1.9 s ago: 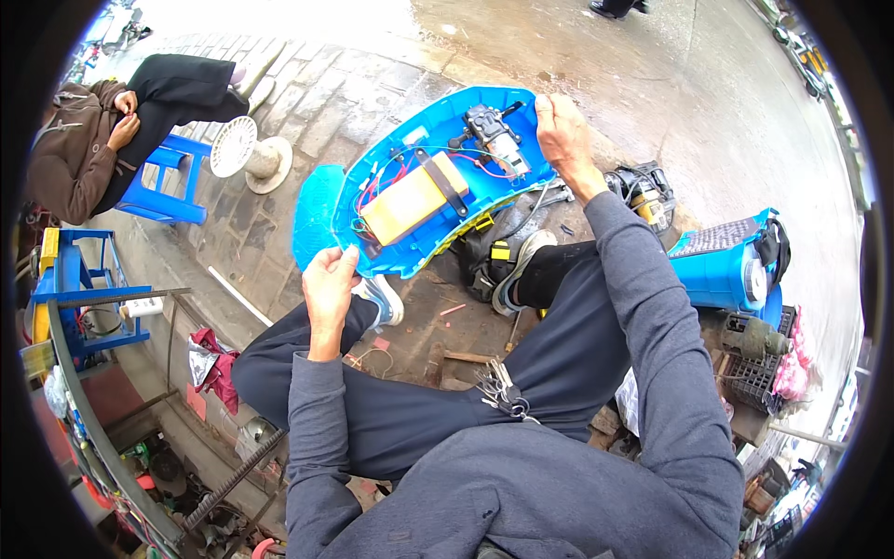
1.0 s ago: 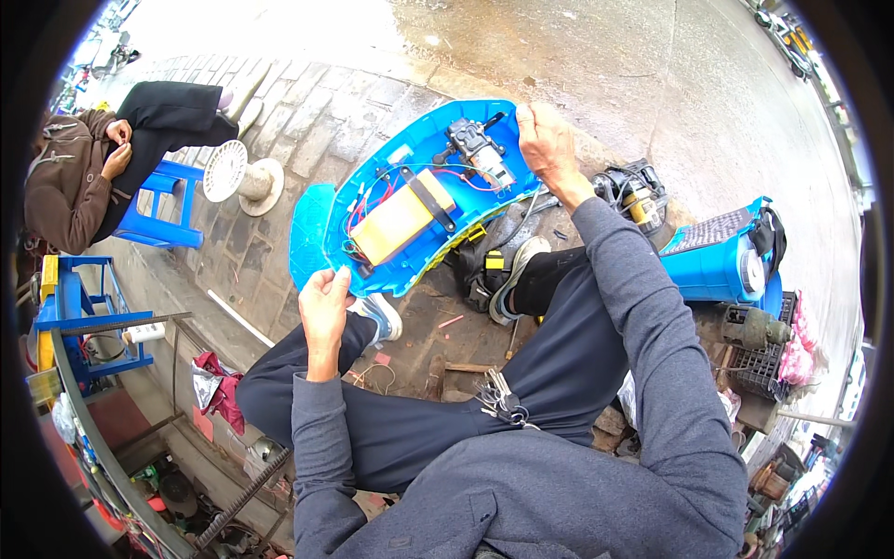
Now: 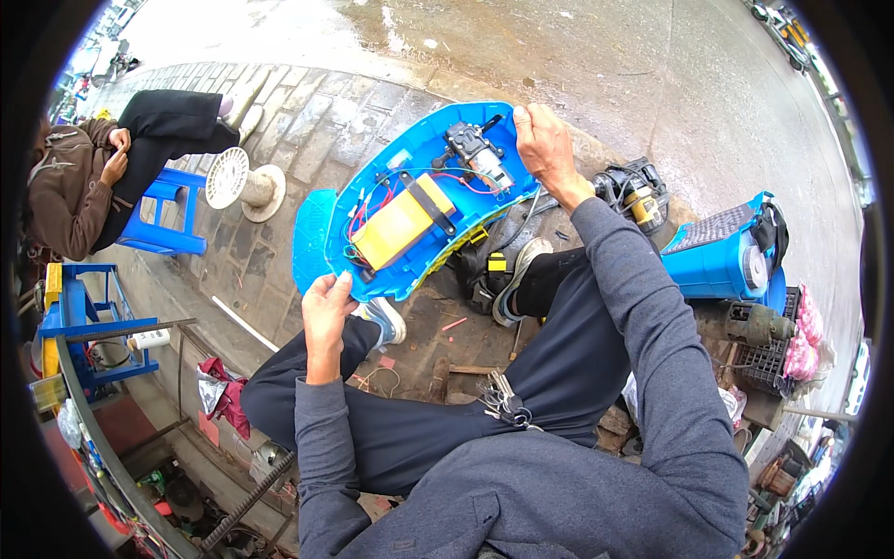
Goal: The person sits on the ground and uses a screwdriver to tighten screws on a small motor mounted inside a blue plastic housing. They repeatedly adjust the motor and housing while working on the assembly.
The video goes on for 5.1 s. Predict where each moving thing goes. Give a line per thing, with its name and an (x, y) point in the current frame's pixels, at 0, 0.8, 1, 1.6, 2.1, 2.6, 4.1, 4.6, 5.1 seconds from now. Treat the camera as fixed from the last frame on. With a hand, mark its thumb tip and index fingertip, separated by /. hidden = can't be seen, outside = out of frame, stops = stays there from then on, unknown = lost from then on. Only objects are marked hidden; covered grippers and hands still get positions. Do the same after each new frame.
blue plastic sprayer housing with motor and battery: (422, 201) (427, 201) (422, 201) (399, 189) (385, 188) (446, 200) stops
orange and black screwdriver: hidden hidden hidden (595, 330) (564, 327) hidden (587, 147) (592, 147) (572, 145)
left hand: (345, 272)/(347, 276) (313, 259)/(302, 254) (323, 224)/(312, 214) (299, 195)/(301, 191) (295, 190)/(299, 187) (404, 161)/(405, 133) (469, 145)/(477, 127) stops
right hand: (517, 110)/(525, 122) (513, 111)/(520, 120) (514, 107)/(520, 115) (658, 277)/(653, 290) (546, 319)/(548, 310) (555, 316)/(559, 308) (594, 168)/(609, 147) (597, 167)/(609, 146) (566, 163)/(590, 156)

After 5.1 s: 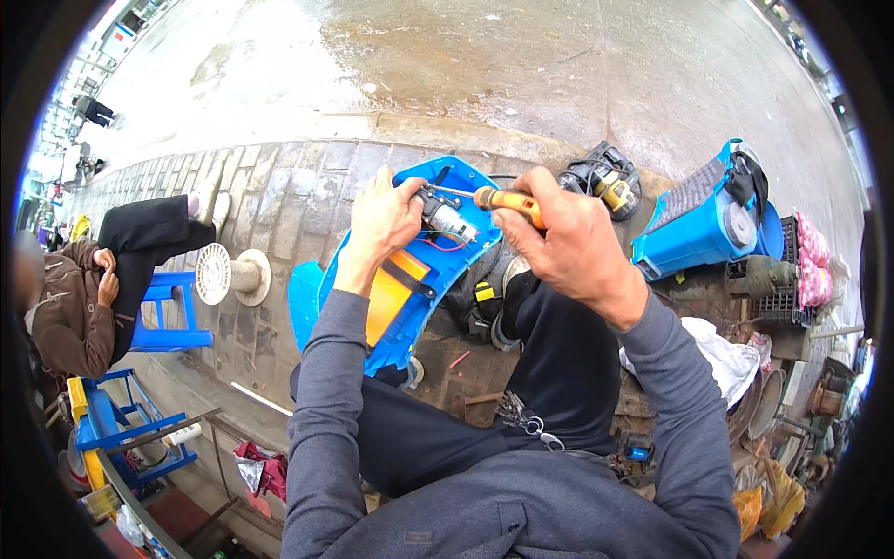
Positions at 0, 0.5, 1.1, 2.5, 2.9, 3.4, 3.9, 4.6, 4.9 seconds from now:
right hand: (499, 214)/(521, 198) (499, 219)/(503, 195) (497, 209)/(501, 159) (498, 225)/(499, 198) (501, 228)/(504, 201) (506, 228)/(504, 202) (515, 227)/(512, 199) (509, 235)/(514, 206) (529, 236)/(522, 215)

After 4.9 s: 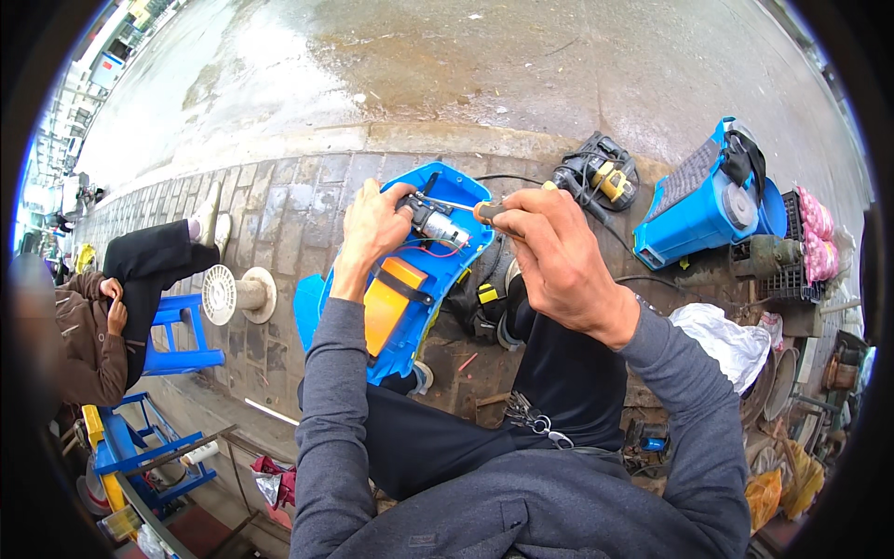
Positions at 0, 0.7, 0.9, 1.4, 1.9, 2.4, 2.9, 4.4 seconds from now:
orange and black screwdriver: (483, 211) (595, 258) (590, 286) hidden hidden hidden hidden hidden
right hand: (517, 238)/(506, 218) (607, 261)/(610, 264) (593, 293)/(603, 302) (477, 188)/(483, 187) (430, 194)/(444, 197) (431, 193)/(445, 198) (434, 195)/(443, 200) (411, 207)/(423, 203)

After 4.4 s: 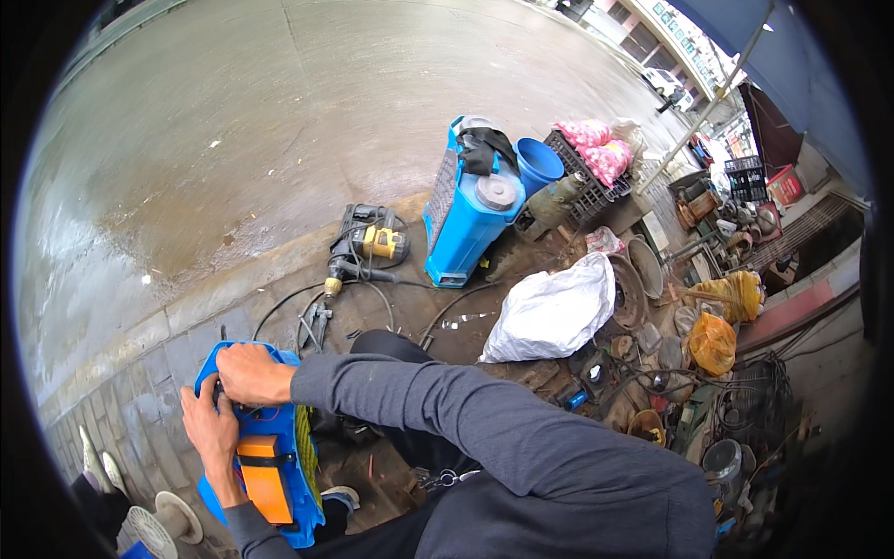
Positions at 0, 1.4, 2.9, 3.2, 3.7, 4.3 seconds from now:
left hand: (220, 398)/(211, 377) (225, 398)/(215, 378) (233, 419)/(197, 389) (230, 422)/(197, 390) (240, 418)/(211, 383) (235, 410)/(206, 376)
right hand: (228, 383)/(234, 373) (224, 369)/(236, 366) (444, 365)/(445, 360) (490, 374)/(494, 375) (387, 354)/(392, 356) (351, 374)/(352, 369)

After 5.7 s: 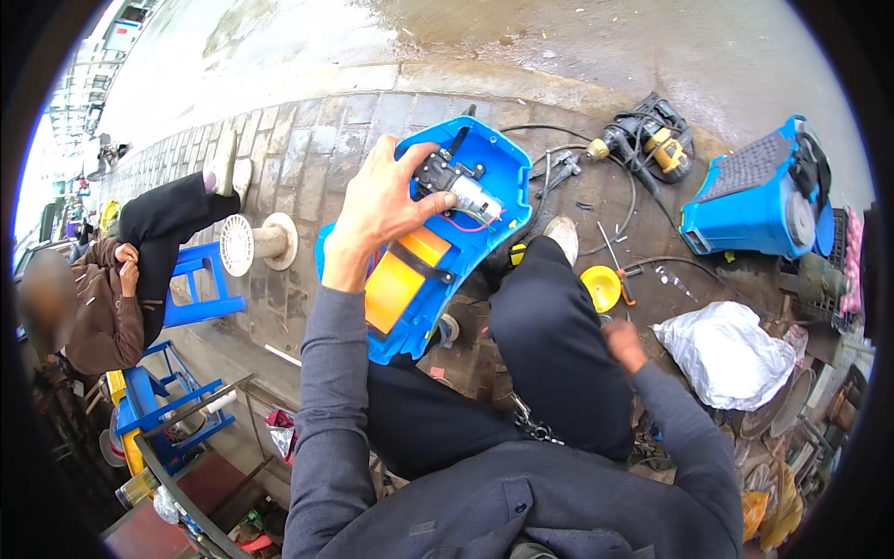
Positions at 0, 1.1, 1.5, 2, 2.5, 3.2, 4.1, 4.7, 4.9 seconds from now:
right hand: (600, 332)/(597, 331) (485, 192)/(478, 204) (486, 194)/(477, 206) (486, 199)/(484, 203) (491, 198)/(481, 197) (485, 195)/(485, 193) (467, 194)/(476, 216) (483, 197)/(488, 209) (504, 195)/(503, 203)

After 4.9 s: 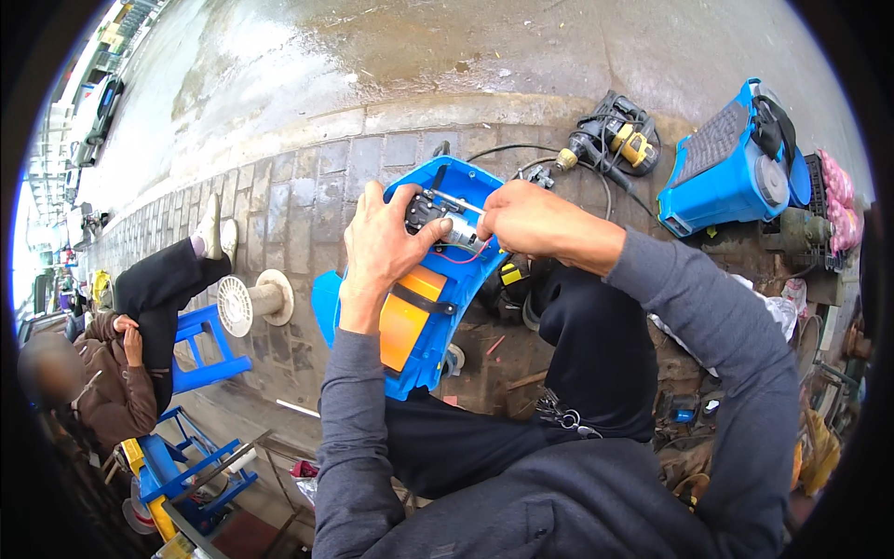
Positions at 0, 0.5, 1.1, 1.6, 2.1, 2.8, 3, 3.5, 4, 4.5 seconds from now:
blue plastic sprayer housing with motor and battery: (422, 273) (424, 277) (424, 277) (426, 271) (427, 257) (429, 252) (424, 256) (420, 267) stops
slim metal socket wrench: (464, 205) (418, 177) (423, 174) (448, 161) (457, 166) (458, 186) (453, 189) (450, 140) (423, 132) (421, 133)
left hand: (445, 225)/(415, 192) (444, 223)/(417, 195) (445, 230)/(417, 192) (431, 239)/(410, 196) (426, 245)/(405, 200) (422, 233)/(402, 199) (412, 217)/(400, 195) (424, 212)/(413, 192) (424, 220)/(411, 196) (426, 220)/(414, 195)
right hand: (486, 224)/(488, 232) (435, 189)/(458, 194) (439, 192)/(451, 192) (480, 175)/(477, 167) (491, 180)/(492, 171) (494, 197)/(490, 191) (487, 195)/(487, 191) (438, 153)/(462, 168) (423, 158)/(439, 167) (424, 158)/(437, 163)

